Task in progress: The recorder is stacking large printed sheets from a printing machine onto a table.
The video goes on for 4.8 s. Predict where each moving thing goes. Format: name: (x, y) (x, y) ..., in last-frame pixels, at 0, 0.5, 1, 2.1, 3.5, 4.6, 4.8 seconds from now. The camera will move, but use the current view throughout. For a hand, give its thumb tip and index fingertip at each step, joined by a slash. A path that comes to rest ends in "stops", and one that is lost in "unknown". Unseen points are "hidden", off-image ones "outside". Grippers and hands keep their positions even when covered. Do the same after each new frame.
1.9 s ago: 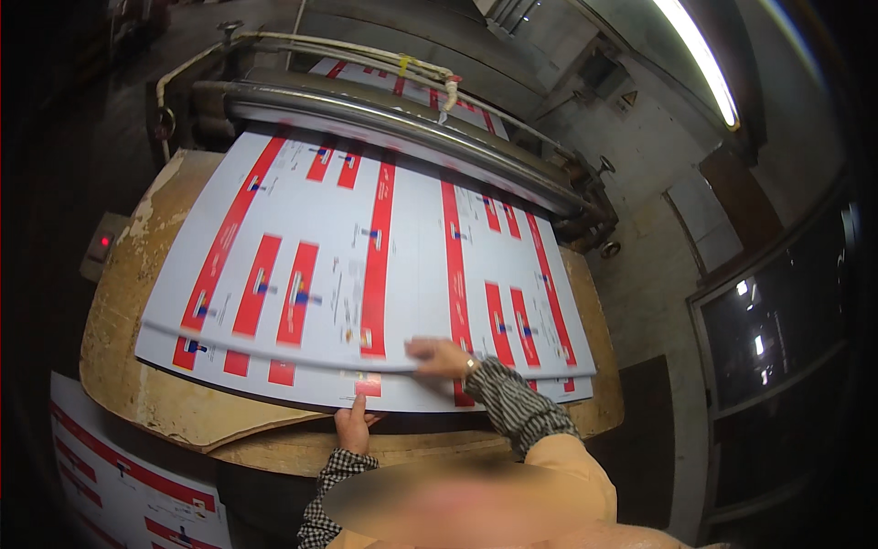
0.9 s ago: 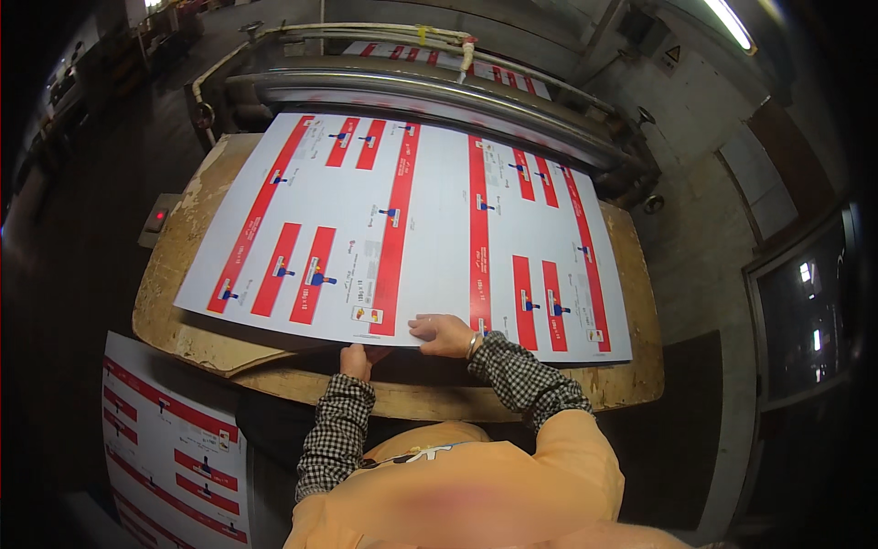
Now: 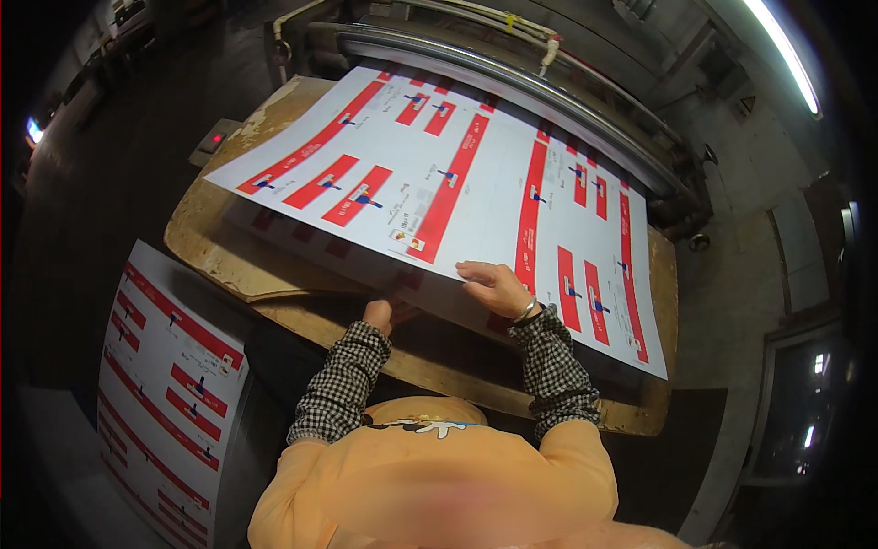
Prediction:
stack of red and white printed sheets: (398, 281) (398, 281) (398, 281) (398, 281) (546, 131) (508, 184) (515, 197)
red and white printed sheet: (491, 189) (497, 176) (506, 135) hidden hidden hidden hidden
red and white printed sheet: hidden (441, 288) (489, 196) (509, 137) hidden hidden hidden
left hand: (400, 288)/(414, 285) (401, 283)/(409, 286) (412, 292)/(419, 287) (407, 287)/(411, 284) (232, 183)/(226, 185) (300, 242)/(306, 240) (405, 275)/(411, 275)
right hand: (469, 288)/(462, 275) (461, 274)/(465, 260) (461, 304)/(457, 275) (449, 321)/(446, 275) (659, 344)/(664, 345) (645, 356)/(633, 373) (653, 372)/(640, 389)

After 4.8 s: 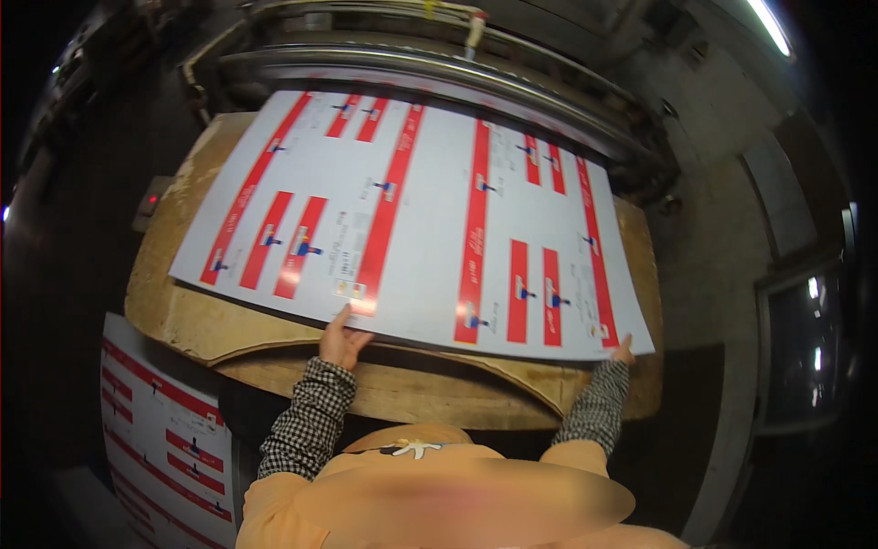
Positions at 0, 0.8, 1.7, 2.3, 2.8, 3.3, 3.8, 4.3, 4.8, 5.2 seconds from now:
stack of red and white printed sheets: (432, 206) (413, 216) (339, 353) stops
red and white printed sheet: (432, 199) (419, 194) (427, 196) (431, 169) (432, 119) hidden hidden hidden hidden hidden
red and white printed sheet: hidden hidden hidden (405, 287) (419, 201) (430, 174) (440, 126) hidden hidden hidden
red and white printed sheet: hidden hidden hidden hidden hidden (397, 298) (423, 203) (423, 188) (432, 130) hidden
red and white printed sheet: hidden hidden hidden hidden hidden hidden hidden (395, 317) (425, 204) (442, 200)
left hand: (351, 303)/(358, 300) (375, 314)/(377, 311) (371, 318)/(381, 311) (374, 311)/(382, 308) (374, 321)/(388, 313) (372, 312)/(383, 314) (381, 324)/(388, 317) (371, 316)/(381, 316) (385, 323)/(389, 314) (385, 313)/(394, 311)
right hand: (638, 337)/(628, 355) (508, 298)/(519, 285) (409, 308)/(416, 306) (402, 274)/(412, 263) (409, 306)/(400, 293) (405, 281)/(406, 263) (410, 309)/(402, 294) (406, 299)/(404, 284) (409, 320)/(405, 294) (420, 318)/(414, 300)

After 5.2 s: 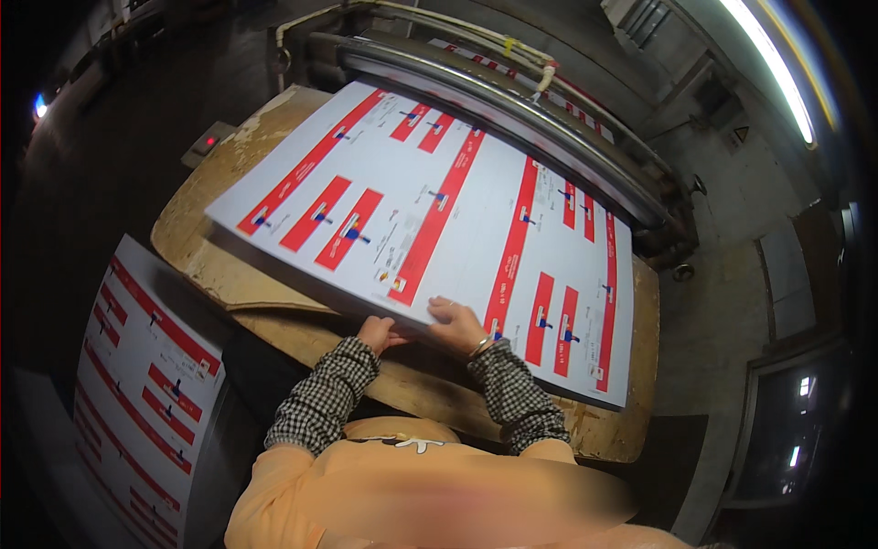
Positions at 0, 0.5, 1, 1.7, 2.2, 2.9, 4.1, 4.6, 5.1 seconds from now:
red and white printed sheet: (480, 220) (478, 183) hidden hidden hidden hidden hidden hidden hidden
red and white printed sheet: hidden (447, 255) (462, 211) (486, 172) hidden hidden hidden hidden hidden
red and white printed sheet: hidden hidden hidden (447, 256) (468, 217) (491, 159) hidden hidden hidden
red and white printed sheet: hidden hidden hidden hidden hidden hidden (484, 228) (475, 218) (460, 163)
left hand: (396, 315)/(404, 315) (389, 314)/(395, 317) (374, 320)/(389, 312) (380, 314)/(388, 316) (373, 322)/(387, 313) (386, 319)/(392, 319) (393, 319)/(398, 315) (381, 313)/(391, 315) (392, 314)/(396, 310)
right hand: (434, 325)/(431, 307) (412, 323)/(421, 286) (427, 315)/(421, 301) (410, 342)/(408, 300) (423, 332)/(420, 313) (417, 332)/(414, 298) (429, 321)/(425, 298) (424, 328)/(420, 308) (423, 336)/(423, 292)

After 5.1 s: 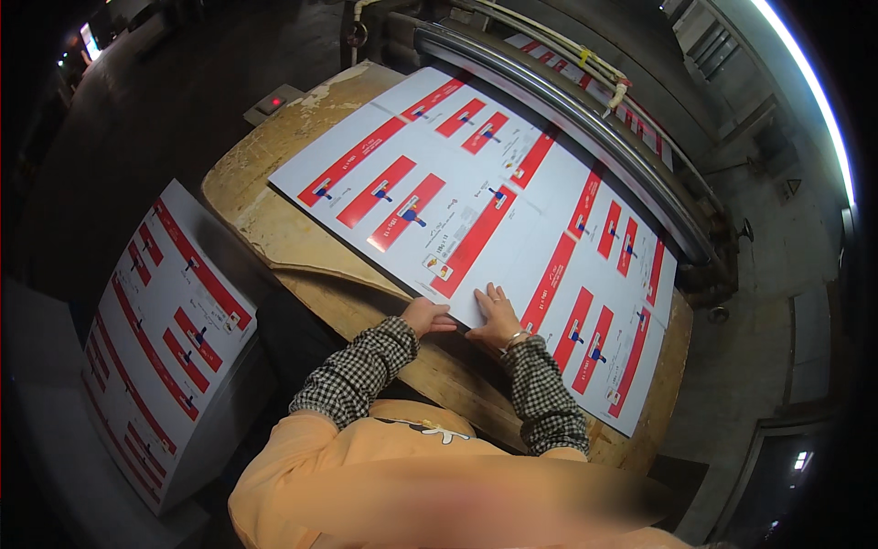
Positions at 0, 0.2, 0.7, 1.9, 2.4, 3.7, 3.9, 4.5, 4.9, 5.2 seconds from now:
red and white printed sheet: (521, 247) (537, 222) (534, 214) hidden hidden hidden hidden hidden hidden hidden
red and white printed sheet: hidden hidden (458, 313) (546, 211) (569, 168) hidden hidden hidden hidden hidden
red and white printed sheet: hidden hidden hidden (468, 300) (534, 221) hidden hidden hidden hidden hidden
red and white printed sheet: hidden hidden hidden hidden hidden (540, 219) (536, 220) (563, 179) hidden hidden
red and white printed sheet: hidden hidden hidden hidden hidden hidden hidden (527, 238) (538, 215) (545, 217)
left hand: (447, 303)/(451, 300) (446, 305)/(454, 306) (438, 300)/(446, 308) (441, 297)/(449, 307) (446, 306)/(452, 307) (447, 310)/(457, 312) (437, 304)/(446, 306) (448, 310)/(450, 312) (429, 303)/(441, 304) (436, 299)/(442, 307)
right hand: (470, 330)/(480, 290) (498, 307)/(492, 294) (482, 310)/(482, 296) (491, 288)/(502, 277) (490, 313)/(487, 292) (502, 308)/(497, 292) (478, 321)/(477, 302) (471, 329)/(478, 289) (481, 310)/(479, 295) (484, 298)/(487, 288)

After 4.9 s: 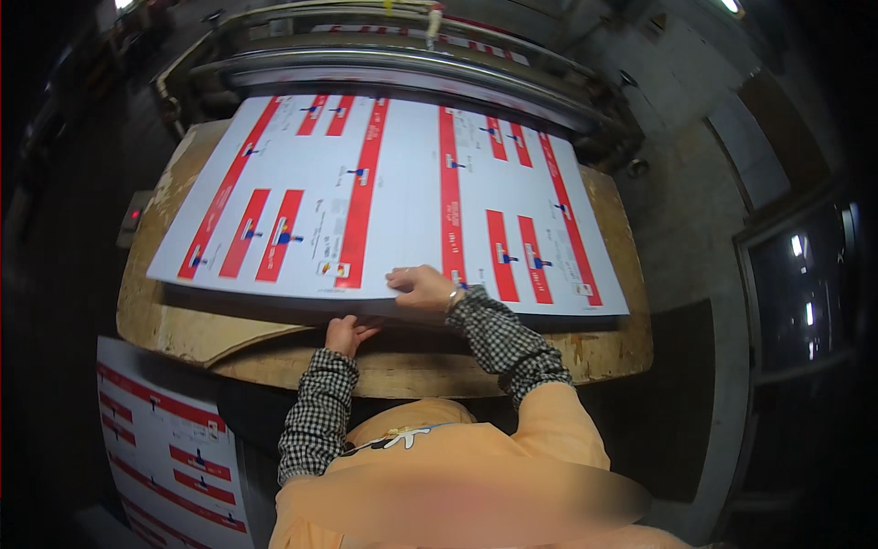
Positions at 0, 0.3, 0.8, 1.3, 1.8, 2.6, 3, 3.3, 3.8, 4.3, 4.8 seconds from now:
stack of red and white printed sheets: (377, 309) (377, 309) (377, 309) (377, 309) (377, 309) (396, 209) (378, 290) (378, 315) (404, 241) (379, 303) (399, 260)
red and white printed sheet: (407, 178) (418, 176) (419, 126) hidden hidden hidden hidden hidden hidden hidden hidden
red and white printed sheet: hidden (391, 302) (406, 201) (406, 186) (414, 145) hidden hidden hidden hidden hidden hidden
red and white printed sheet: hidden hidden hidden hidden (408, 227) (409, 187) (407, 189) (413, 189) (419, 146) hidden hidden
red and white printed sheet: hidden hidden hidden hidden hidden hidden hidden hidden (409, 231) (417, 183) (416, 163)
left hand: (355, 314)/(368, 308) (359, 307)/(370, 311) (373, 310)/(378, 308) (366, 312)/(376, 308) (376, 309)/(380, 302) (381, 306)/(373, 284) (374, 311)/(377, 307) (372, 314)/(373, 309) (375, 315)/(373, 297) (372, 312)/(374, 310) (377, 313)/(372, 295)
right hand: (402, 297)/(393, 283) (402, 282)/(400, 270) (404, 312)/(392, 274) (406, 304)/(398, 290) (402, 318)/(387, 269) (405, 315)/(390, 265) (406, 276)/(402, 271) (400, 306)/(397, 289) (389, 315)/(383, 278) (401, 295)/(392, 278) (388, 279)/(393, 251)

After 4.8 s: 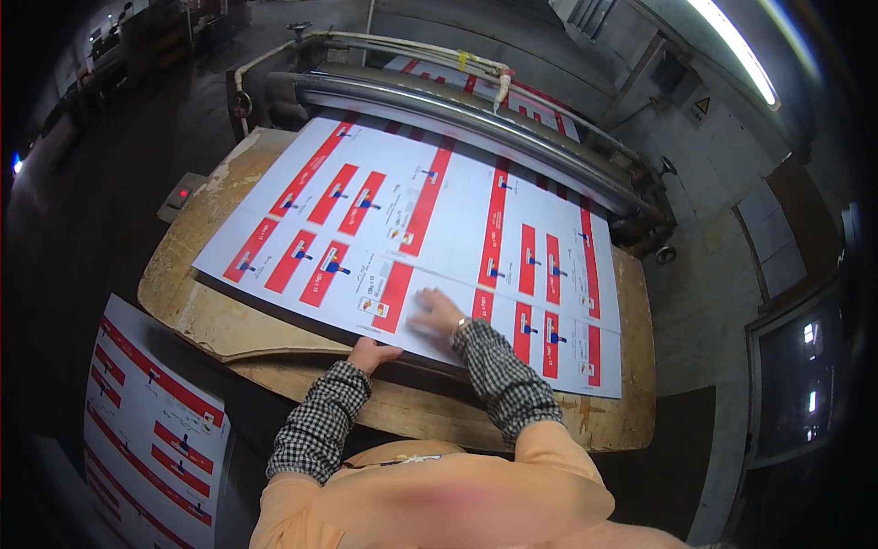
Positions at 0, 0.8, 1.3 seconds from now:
stack of red and white printed sheets: (432, 299) (402, 334) (429, 290)
red and white printed sheet: (439, 291) (455, 227) (455, 211)
right hand: (415, 317)/(423, 292) (417, 330)/(414, 323) (411, 315)/(416, 298)

